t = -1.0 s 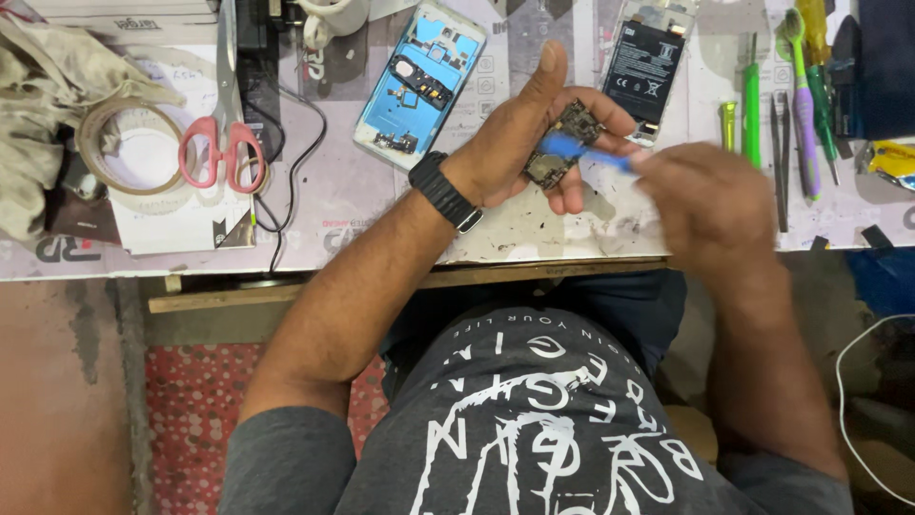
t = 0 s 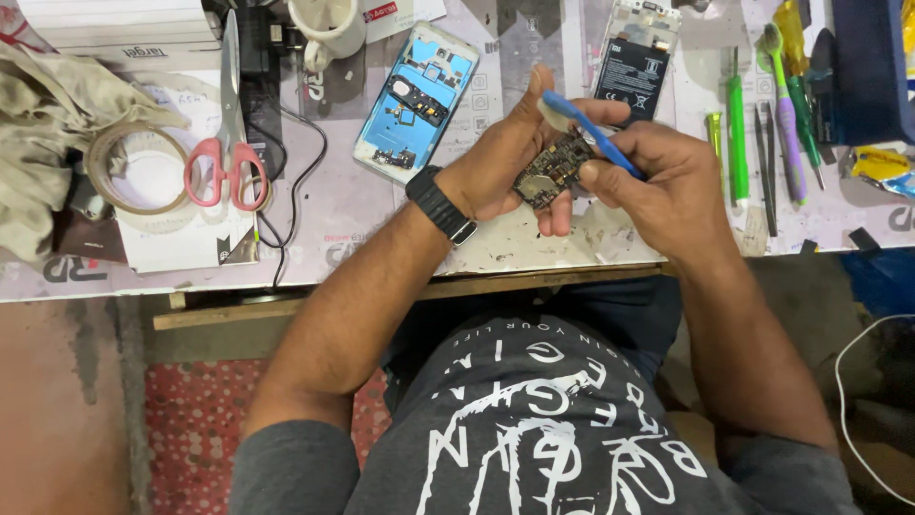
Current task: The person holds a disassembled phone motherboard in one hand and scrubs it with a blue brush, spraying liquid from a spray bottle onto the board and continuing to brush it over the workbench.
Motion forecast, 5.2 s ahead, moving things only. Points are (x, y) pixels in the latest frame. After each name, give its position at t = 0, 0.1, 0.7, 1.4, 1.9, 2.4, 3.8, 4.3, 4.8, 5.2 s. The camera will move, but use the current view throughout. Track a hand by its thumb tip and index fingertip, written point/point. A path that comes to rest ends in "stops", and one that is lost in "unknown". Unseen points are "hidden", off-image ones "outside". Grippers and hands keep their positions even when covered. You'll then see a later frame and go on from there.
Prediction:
phone motherboard: (556, 169) (556, 171) (549, 117) (554, 144) (554, 154) (551, 155) (551, 152) (552, 146) (531, 125) (544, 138)
blue toothbrush: (606, 147) (607, 143) (539, 190) (650, 157) (593, 187) (706, 150) (692, 121) stops
clear spray bottle: hidden hidden outside outside outside outside outside outside outside (713, 246)
left hand: (532, 58)/(625, 115) (533, 61)/(626, 117) (515, 39)/(598, 77) (518, 37)/(610, 112) (525, 51)/(608, 142) (557, 93)/(595, 120) (540, 56)/(620, 126) (563, 97)/(613, 106) (516, 49)/(583, 91) (532, 57)/(599, 108)
right hand: (586, 169)/(595, 170) (592, 173)/(600, 173) (565, 161)/(570, 150) (674, 185)/(680, 154) (630, 204)/(617, 185) (704, 186)/(724, 145) unknown

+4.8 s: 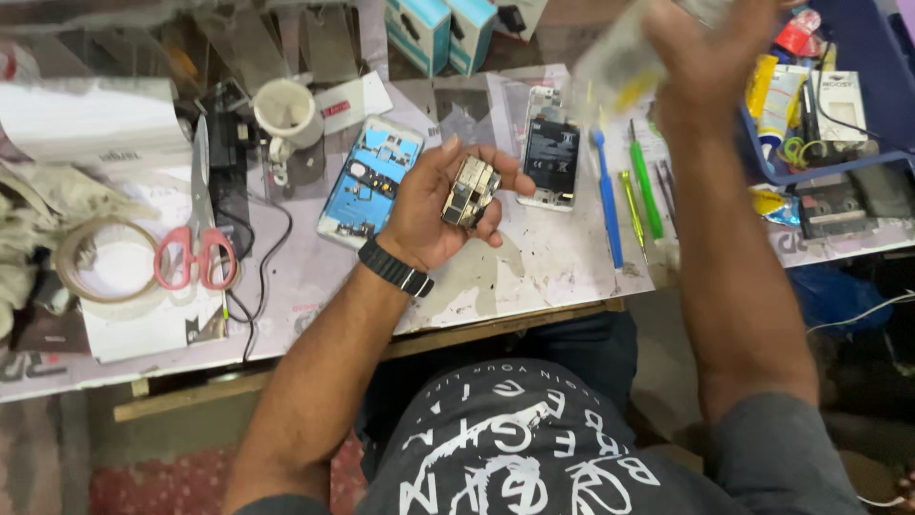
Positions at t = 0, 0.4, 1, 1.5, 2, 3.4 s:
clear spray bottle: (636, 57) (624, 283) (577, 241) (563, 257) (584, 269) (541, 274)
left hand: (450, 134)/(510, 163) (463, 140)/(525, 176) (466, 143)/(529, 177) (462, 143)/(523, 180) (451, 135)/(522, 173) (448, 118)/(526, 170)
right hand: outside (693, 245)/(643, 122) (545, 262)/(652, 184) (560, 315)/(641, 192) (547, 274)/(597, 205) (512, 285)/(524, 206)

